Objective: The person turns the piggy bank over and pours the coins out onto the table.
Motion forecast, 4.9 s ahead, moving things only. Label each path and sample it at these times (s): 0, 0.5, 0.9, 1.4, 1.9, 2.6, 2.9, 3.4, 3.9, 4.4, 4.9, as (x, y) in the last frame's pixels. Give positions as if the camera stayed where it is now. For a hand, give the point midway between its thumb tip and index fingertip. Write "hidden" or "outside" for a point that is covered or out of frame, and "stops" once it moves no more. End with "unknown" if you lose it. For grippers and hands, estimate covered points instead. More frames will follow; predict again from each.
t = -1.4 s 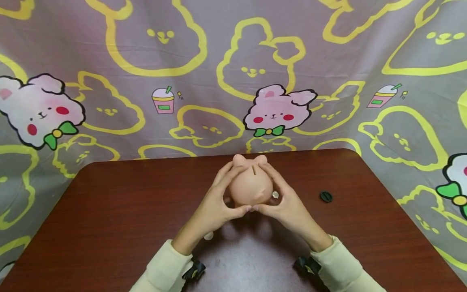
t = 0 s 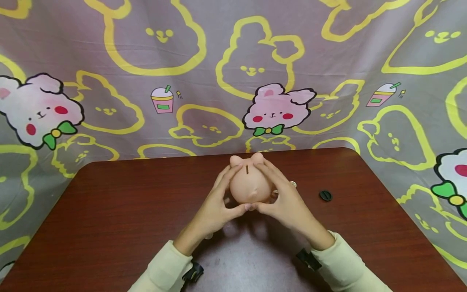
pink piggy bank: (250, 182) (253, 184) (253, 186) (249, 183) (248, 183) (251, 182) (251, 182) (251, 183) (249, 192) stops
left hand: (246, 185) (247, 181) (248, 180) (246, 184) (246, 193) (245, 193) (247, 192) (248, 187) (245, 184) (247, 186) (254, 198)
right hand: (251, 184) (260, 176) (261, 178) (253, 185) (255, 194) (257, 198) (259, 194) (258, 188) (255, 187) (254, 188) (256, 191)

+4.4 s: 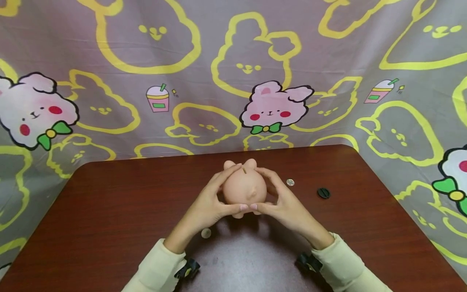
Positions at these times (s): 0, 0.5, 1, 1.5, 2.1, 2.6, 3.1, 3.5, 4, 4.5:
left hand: (244, 185) (251, 197) (249, 191) (245, 191) (240, 187) (242, 186) (237, 178) (239, 181) (245, 196) (242, 199)
right hand: (251, 187) (253, 190) (255, 186) (250, 193) (247, 197) (249, 187) (255, 179) (253, 181) (251, 197) (252, 198)

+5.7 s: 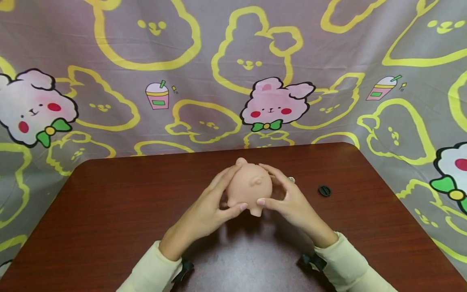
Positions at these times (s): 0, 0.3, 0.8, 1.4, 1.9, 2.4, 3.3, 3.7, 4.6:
pink piggy bank: (250, 186) (248, 186) (244, 189) (242, 185) (243, 178) (242, 181) (247, 182) (244, 181) (248, 176)
left hand: (245, 185) (243, 186) (243, 193) (238, 187) (235, 175) (235, 172) (243, 181) (240, 182) (241, 175)
right hand: (258, 183) (257, 183) (249, 197) (247, 195) (254, 173) (255, 175) (252, 177) (242, 189) (255, 170)

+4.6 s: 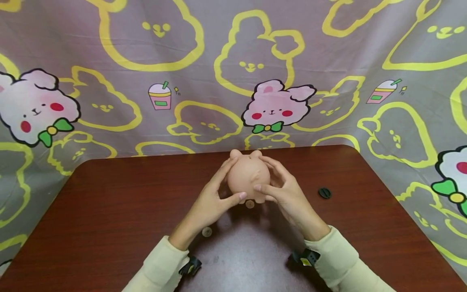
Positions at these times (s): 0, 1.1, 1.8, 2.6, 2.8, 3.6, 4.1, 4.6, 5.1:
left hand: (242, 176) (247, 179) (241, 181) (240, 173) (240, 174) (244, 182) (245, 189) (245, 190) (245, 181)
right hand: (257, 171) (254, 176) (244, 188) (255, 174) (255, 176) (248, 186) (249, 192) (252, 191) (257, 177)

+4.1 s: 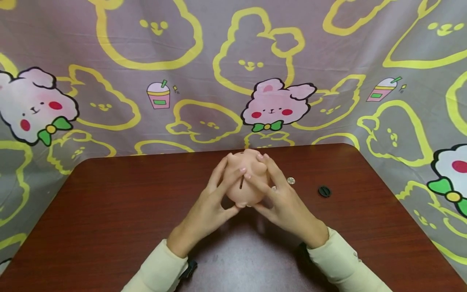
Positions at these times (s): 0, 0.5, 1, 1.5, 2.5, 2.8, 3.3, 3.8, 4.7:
left hand: (244, 188) (244, 189) (244, 180) (242, 180) (245, 186) (242, 182) (254, 186) (252, 179) (241, 178)
right hand: (248, 191) (251, 190) (257, 177) (256, 177) (250, 191) (253, 186) (254, 182) (256, 178) (245, 185)

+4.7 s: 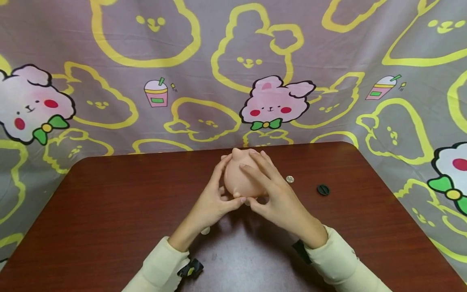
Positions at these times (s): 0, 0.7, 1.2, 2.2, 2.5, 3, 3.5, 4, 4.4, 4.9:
pink piggy bank: (244, 174) (245, 171) (245, 175) (246, 176) (249, 174) (252, 171) (249, 183) (246, 190) (247, 177) (247, 177)
left hand: (239, 177) (238, 170) (241, 167) (245, 181) (246, 183) (248, 183) (245, 177) (243, 182) (245, 190) (242, 192)
right hand: (243, 183) (255, 168) (257, 169) (246, 188) (248, 192) (256, 180) (257, 176) (252, 181) (251, 187) (252, 188)

